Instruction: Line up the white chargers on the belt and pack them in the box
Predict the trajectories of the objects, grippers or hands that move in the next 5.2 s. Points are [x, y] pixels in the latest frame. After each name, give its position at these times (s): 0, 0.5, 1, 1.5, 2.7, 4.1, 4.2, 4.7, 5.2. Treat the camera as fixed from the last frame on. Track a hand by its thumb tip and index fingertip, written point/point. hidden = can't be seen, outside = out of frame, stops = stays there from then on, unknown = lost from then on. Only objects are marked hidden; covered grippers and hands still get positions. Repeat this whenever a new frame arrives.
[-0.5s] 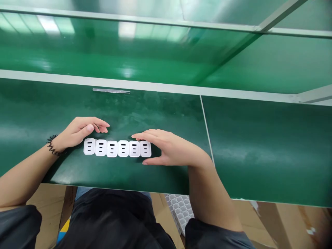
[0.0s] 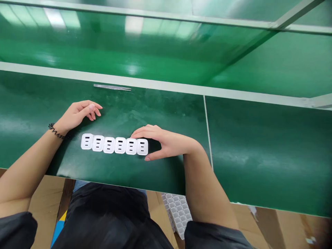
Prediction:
white charger: [143, 147] [143, 147] [143, 147] [144, 147] [150, 109] stops
left hand: [97, 104]/[102, 109] [97, 98]/[99, 104] [99, 100]/[103, 101] [100, 101]/[103, 101] [101, 104]/[104, 103] [104, 133]/[117, 123] [105, 143]/[120, 135] [107, 143]/[121, 137] [108, 142]/[121, 136]
right hand: [144, 161]/[131, 141] [148, 154]/[132, 136] [147, 146]/[134, 134] [146, 155]/[129, 135] [146, 117]/[152, 91] [124, 158]/[120, 140] stops

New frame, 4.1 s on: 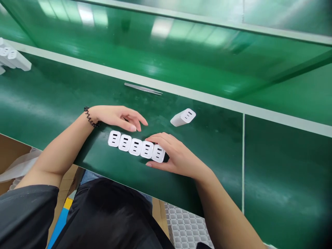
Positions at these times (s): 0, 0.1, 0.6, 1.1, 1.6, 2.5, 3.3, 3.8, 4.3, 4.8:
white charger: [158, 154] [159, 153] [159, 154] [158, 154] [158, 153] [153, 155] [167, 148] [175, 149] [181, 150] [180, 152]
bunch of four white chargers: [131, 145] [130, 145] [131, 146] [130, 146] [130, 145] [126, 147] [138, 137] [132, 134] [134, 137] [133, 137]
left hand: [134, 134]/[146, 125] [134, 144]/[148, 138] [135, 145]/[148, 140] [136, 143]/[148, 140] [133, 145]/[144, 133] [139, 157]/[142, 139] [149, 151]/[159, 131] [144, 146]/[149, 126] [144, 150]/[150, 130] [144, 149]/[149, 129]
right hand: [147, 163]/[145, 143] [147, 162]/[145, 143] [147, 161]/[146, 143] [147, 161]/[145, 142] [155, 168]/[148, 143] [151, 159]/[146, 147] [162, 151]/[159, 141] [164, 147]/[172, 143] [167, 147]/[181, 148] [164, 162]/[176, 147]

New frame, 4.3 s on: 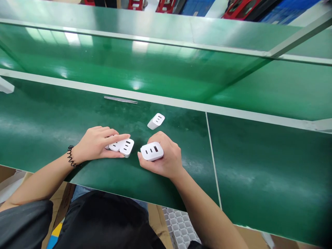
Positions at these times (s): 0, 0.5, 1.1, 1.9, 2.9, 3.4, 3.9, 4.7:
white charger: [152, 151] [149, 152] [152, 151] [151, 150] [133, 147] [105, 136] [111, 142] [111, 142]
bunch of four white chargers: [114, 145] [113, 144] [114, 144] [114, 144] [71, 184] [79, 187] [69, 189] [11, 207]
white foam packing sheet: [11, 185] [11, 185] [11, 185] [11, 185] [11, 185] [11, 185] [11, 185] [28, 183]
left hand: [123, 155]/[128, 137] [123, 154]/[126, 136] [123, 155]/[126, 137] [123, 155]/[127, 136] [54, 165]/[76, 159] [65, 168]/[82, 177] [66, 165]/[86, 162] [25, 186]/[23, 180]
right hand: [141, 149]/[150, 149] [137, 163]/[142, 148] [136, 157]/[141, 147] [135, 156]/[141, 148] [123, 161]/[122, 145] [90, 145]/[97, 144] [74, 205]/[35, 198] [25, 202]/outside

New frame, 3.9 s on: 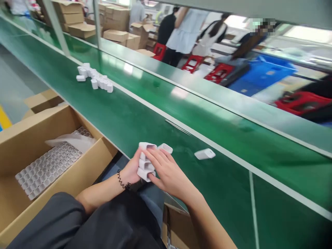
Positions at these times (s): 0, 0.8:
bunch of four white chargers: [146, 161] [100, 152]
white foam packing sheet: [73, 142] [80, 146]
left hand: [141, 146]/[155, 152] [77, 147]/[77, 142]
right hand: [151, 171]/[143, 152] [106, 154]/[101, 136]

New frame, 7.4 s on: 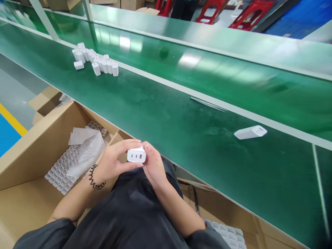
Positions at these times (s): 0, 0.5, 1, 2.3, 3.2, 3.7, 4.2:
white charger: [136, 155] [135, 158] [139, 157] [139, 160] [130, 158] [126, 156] [121, 151]
white foam packing sheet: [87, 148] [87, 148] [87, 148] [87, 148] [88, 140] [74, 148] [71, 153]
left hand: [142, 165]/[143, 145] [143, 168]/[138, 150] [141, 167]/[140, 150] [130, 159]/[140, 152] [109, 151]/[108, 144] [72, 151]/[70, 148] [71, 164]/[68, 161]
right hand: [145, 144]/[140, 152] [146, 162]/[137, 157] [148, 150]/[134, 148] [146, 161]/[142, 151] [132, 152]/[132, 155] [128, 151]/[128, 154] [122, 148]/[123, 149]

